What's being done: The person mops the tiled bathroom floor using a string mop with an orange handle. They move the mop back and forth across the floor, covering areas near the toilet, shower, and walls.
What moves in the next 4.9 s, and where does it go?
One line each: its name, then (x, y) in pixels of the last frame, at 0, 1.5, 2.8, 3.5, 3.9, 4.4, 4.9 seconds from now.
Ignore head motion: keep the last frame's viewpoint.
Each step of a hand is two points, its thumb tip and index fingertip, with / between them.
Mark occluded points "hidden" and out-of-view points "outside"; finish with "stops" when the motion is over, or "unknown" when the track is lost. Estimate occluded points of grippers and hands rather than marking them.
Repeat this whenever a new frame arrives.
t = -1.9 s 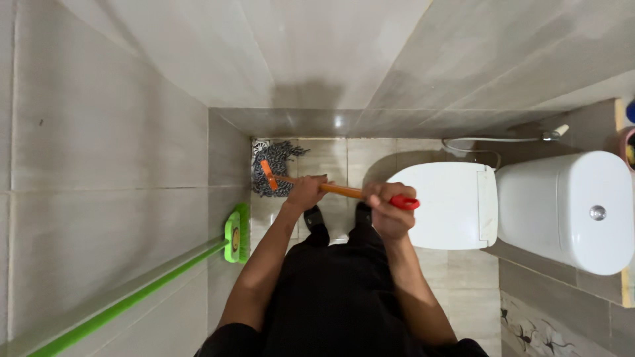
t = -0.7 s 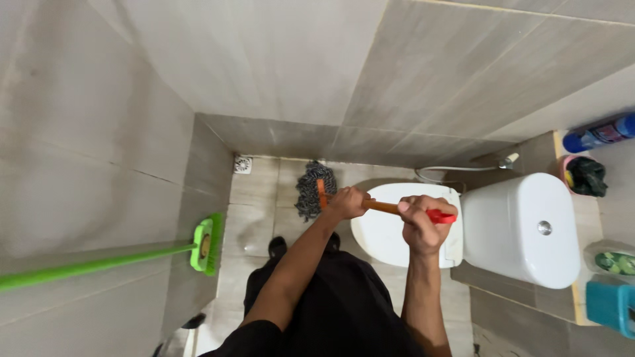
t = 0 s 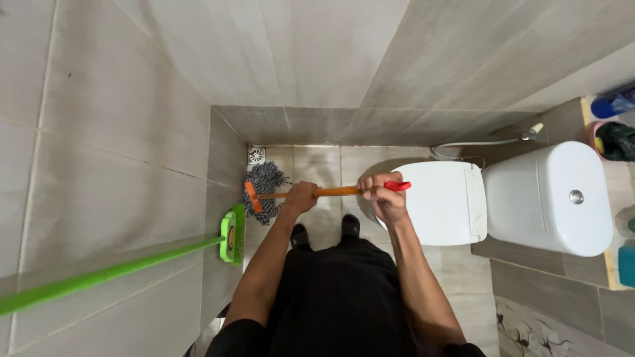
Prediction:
string mop with orange handle: (323, 192) (328, 204) (407, 198) (361, 194) (412, 197) (416, 206) (341, 223)
left hand: (321, 192)/(317, 195) (330, 209)/(328, 206) (397, 204)/(394, 204) (353, 195)/(354, 192) (409, 199)/(407, 198) (420, 197)/(406, 209) (346, 214)/(340, 221)
right hand: (372, 195)/(387, 198) (376, 215)/(384, 223) (445, 215)/(458, 221) (425, 197)/(434, 208) (458, 206)/(472, 217) (445, 215)/(465, 227) (375, 252)/(391, 260)

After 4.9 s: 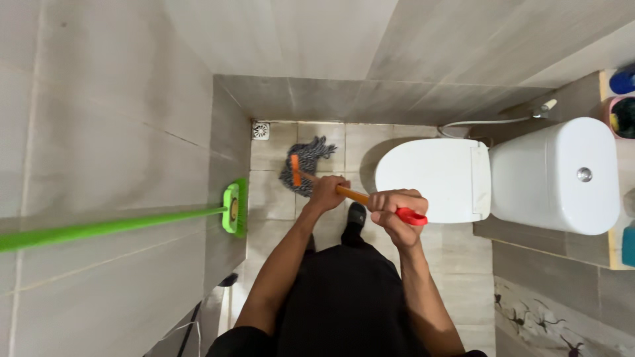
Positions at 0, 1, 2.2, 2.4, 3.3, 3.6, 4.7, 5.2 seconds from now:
string mop with orange handle: (344, 191) (392, 218) (328, 202) (340, 203) (415, 220) (385, 206) (434, 230) (405, 225)
left hand: (349, 185)/(342, 191) (391, 209)/(391, 208) (325, 202)/(321, 199) (335, 202)/(331, 198) (405, 216)/(399, 217) (375, 205)/(372, 201) (416, 226)/(414, 226) (401, 216)/(395, 217)
right hand: (380, 216)/(396, 224) (445, 252)/(459, 272) (374, 216)/(385, 226) (387, 210)/(394, 226) (465, 226)/(473, 250) (465, 210)/(472, 236) (502, 242)/(516, 276) (476, 232)/(488, 262)

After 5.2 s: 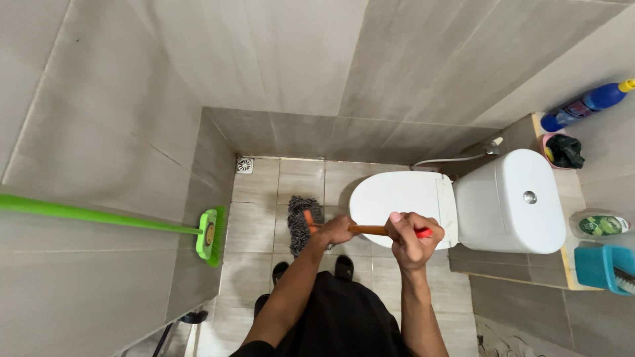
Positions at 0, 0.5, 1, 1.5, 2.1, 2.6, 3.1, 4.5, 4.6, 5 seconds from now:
string mop with orange handle: (357, 229) (274, 232) (307, 251) (395, 275) (354, 277) (295, 273) (374, 295) (330, 281) (346, 288) (385, 305)
left hand: (363, 230)/(358, 233) (278, 238)/(275, 240) (318, 245)/(310, 253) (396, 266)/(385, 271) (351, 272)/(350, 271) (296, 261)/(291, 262) (374, 287)/(375, 283) (326, 273)/(327, 268) (341, 277)/(343, 273) (379, 295)/(377, 291)
right hand: (397, 215)/(411, 243) (314, 215)/(320, 237) (344, 243)/(351, 271) (443, 288)/(458, 321) (413, 297)/(425, 324) (342, 278)/(345, 302) (405, 318)/(416, 356) (394, 287)/(390, 318) (417, 297)/(410, 329) (426, 347)/outside

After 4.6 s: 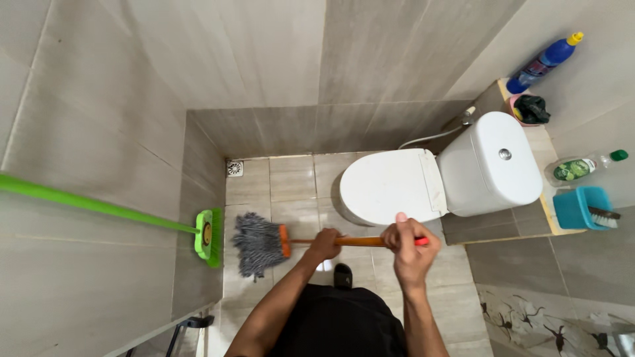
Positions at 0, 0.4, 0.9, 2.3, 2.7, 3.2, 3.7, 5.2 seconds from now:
string mop with orange handle: (343, 241) (380, 247) (343, 245) (388, 285) (416, 287) (335, 287) (302, 294) (331, 304)
left hand: (339, 243)/(341, 239) (376, 253)/(375, 250) (348, 250)/(345, 249) (384, 280)/(380, 281) (421, 279)/(406, 283) (337, 286)/(335, 284) (308, 284)/(302, 283) (326, 298)/(326, 292)
right hand: (403, 216)/(401, 245) (413, 243)/(405, 264) (413, 242)/(390, 255) (441, 296)/(447, 330) (457, 301)/(461, 330) (413, 309)/(414, 339) (364, 303)/(362, 336) (398, 332)/outside

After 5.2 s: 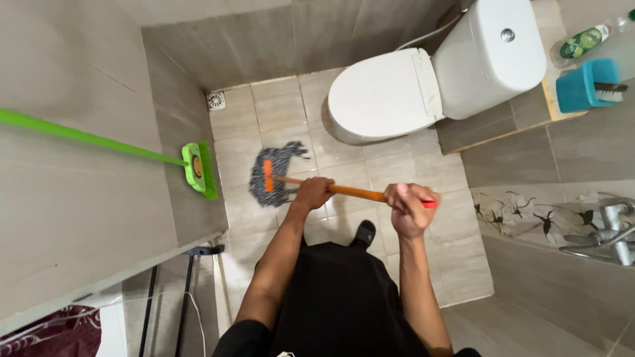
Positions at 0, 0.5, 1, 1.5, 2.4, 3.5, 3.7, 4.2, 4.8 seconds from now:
string mop with orange handle: (337, 188) (371, 198) (497, 237) (460, 221) (367, 202) (475, 214) (427, 205) (318, 204) (459, 233)
left hand: (333, 192)/(332, 187) (363, 193)/(362, 193) (487, 234)/(470, 234) (450, 218)/(441, 220) (357, 206)/(359, 202) (471, 213)/(454, 217) (422, 203)/(411, 206) (315, 197)/(307, 205) (453, 225)/(435, 230)
right hand: (404, 187)/(407, 211) (458, 204)/(456, 233) (571, 282)/(576, 311) (558, 258)/(566, 290) (459, 197)/(465, 220) (565, 252)/(576, 281) (516, 232)/(526, 255) (375, 209)/(386, 226) (553, 275)/(561, 303)

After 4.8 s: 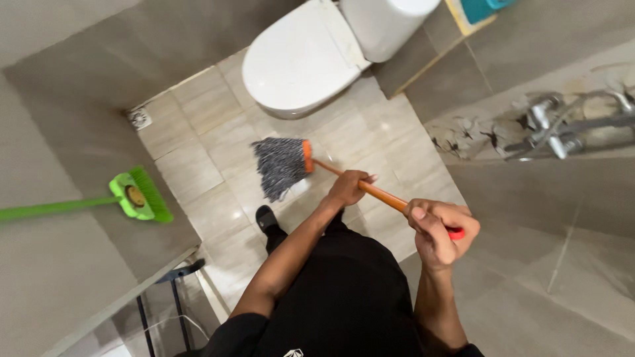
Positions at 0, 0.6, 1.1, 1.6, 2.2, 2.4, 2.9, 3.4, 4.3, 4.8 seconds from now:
string mop with orange handle: (367, 187) (370, 185) (249, 202) (267, 195) (439, 199) (465, 203) (404, 206) (381, 200) (433, 210) (437, 211)
left hand: (376, 178)/(363, 187) (377, 185)/(360, 188) (261, 202)/(254, 205) (282, 181)/(277, 193) (436, 193)/(425, 197) (458, 200)/(441, 203) (384, 203)/(381, 201) (363, 197)/(361, 195) (407, 211)/(406, 208) (409, 207)/(397, 206)
right hand: (422, 211)/(437, 235) (424, 223)/(440, 243) (290, 212)/(312, 228) (311, 204)/(324, 228) (485, 241)/(507, 264) (511, 259)/(537, 282) (477, 240)/(488, 258) (457, 229)/(461, 241) (516, 257)/(524, 282) (563, 283)/(566, 305)

